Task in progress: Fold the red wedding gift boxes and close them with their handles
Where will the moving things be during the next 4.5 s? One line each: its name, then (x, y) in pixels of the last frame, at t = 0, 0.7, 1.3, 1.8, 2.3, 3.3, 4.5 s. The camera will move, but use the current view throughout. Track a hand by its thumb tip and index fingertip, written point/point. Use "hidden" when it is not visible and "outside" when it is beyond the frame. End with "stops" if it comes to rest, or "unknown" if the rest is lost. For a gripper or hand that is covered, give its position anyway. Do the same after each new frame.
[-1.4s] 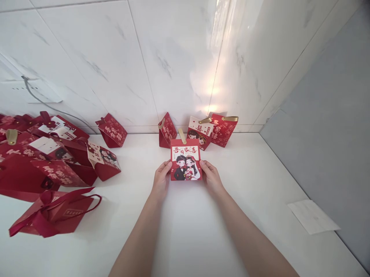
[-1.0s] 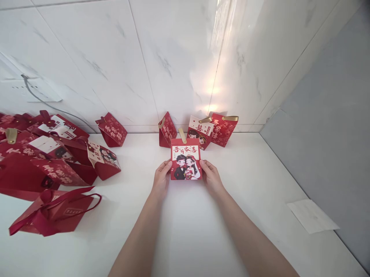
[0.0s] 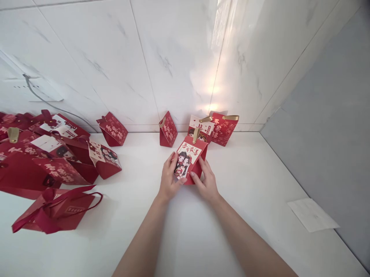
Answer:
right hand: (192, 173)/(198, 154) (193, 170)/(191, 154) (194, 168)/(195, 168) (194, 168)/(197, 177) (193, 172)/(190, 156) stops

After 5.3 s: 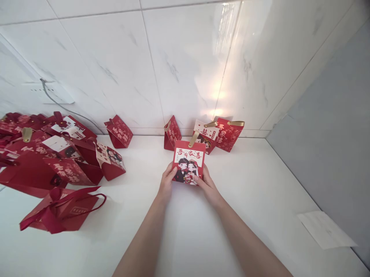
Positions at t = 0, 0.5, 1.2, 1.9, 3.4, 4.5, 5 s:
red gift box with bride and groom picture: (188, 163) (187, 165) (182, 168) (182, 162) (192, 154) (179, 157) (186, 160)
left hand: (177, 166)/(180, 159) (173, 164)/(180, 161) (168, 165)/(168, 161) (167, 163)/(167, 155) (177, 165)/(180, 159) (168, 166)/(181, 162) unknown
right hand: (195, 175)/(196, 159) (198, 171)/(194, 162) (194, 175)/(190, 164) (188, 182)/(191, 162) (198, 174)/(200, 158) (197, 171)/(197, 162) (198, 174)/(197, 160)

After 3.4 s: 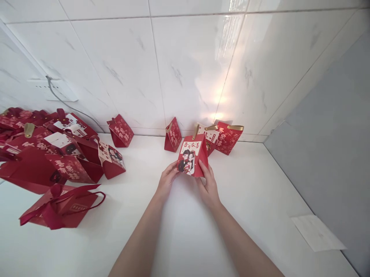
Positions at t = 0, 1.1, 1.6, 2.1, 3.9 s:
red gift box with bride and groom picture: (192, 156) (180, 158) (187, 162) (183, 158) (177, 180)
left hand: (177, 166)/(181, 160) (168, 167)/(181, 163) unknown
right hand: (198, 176)/(200, 160) (197, 173)/(196, 164) (198, 175)/(197, 162) (199, 174)/(195, 163) (205, 173)/(191, 172)

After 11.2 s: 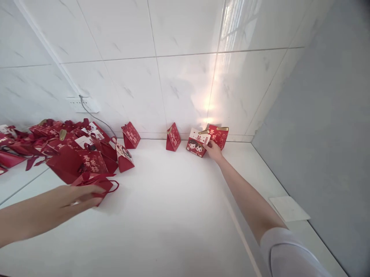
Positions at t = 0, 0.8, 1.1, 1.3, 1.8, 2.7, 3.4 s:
red and white gift box with cartoon faces: (198, 143) (191, 158) (189, 155) (189, 154) (187, 151) (192, 150) (190, 149)
right hand: (203, 144)/(204, 141) (205, 155)/(198, 159) (199, 156)/(197, 159) (199, 155)/(197, 158) (195, 159)/(194, 153) (200, 156)/(197, 151) (193, 160)/(194, 152)

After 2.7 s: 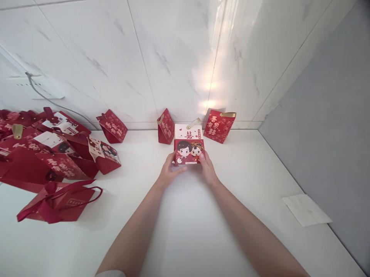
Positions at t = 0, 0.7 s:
left hand: (184, 165)/(179, 150) (172, 153)/(179, 148)
right hand: (200, 154)/(195, 147) (190, 159)/(192, 148)

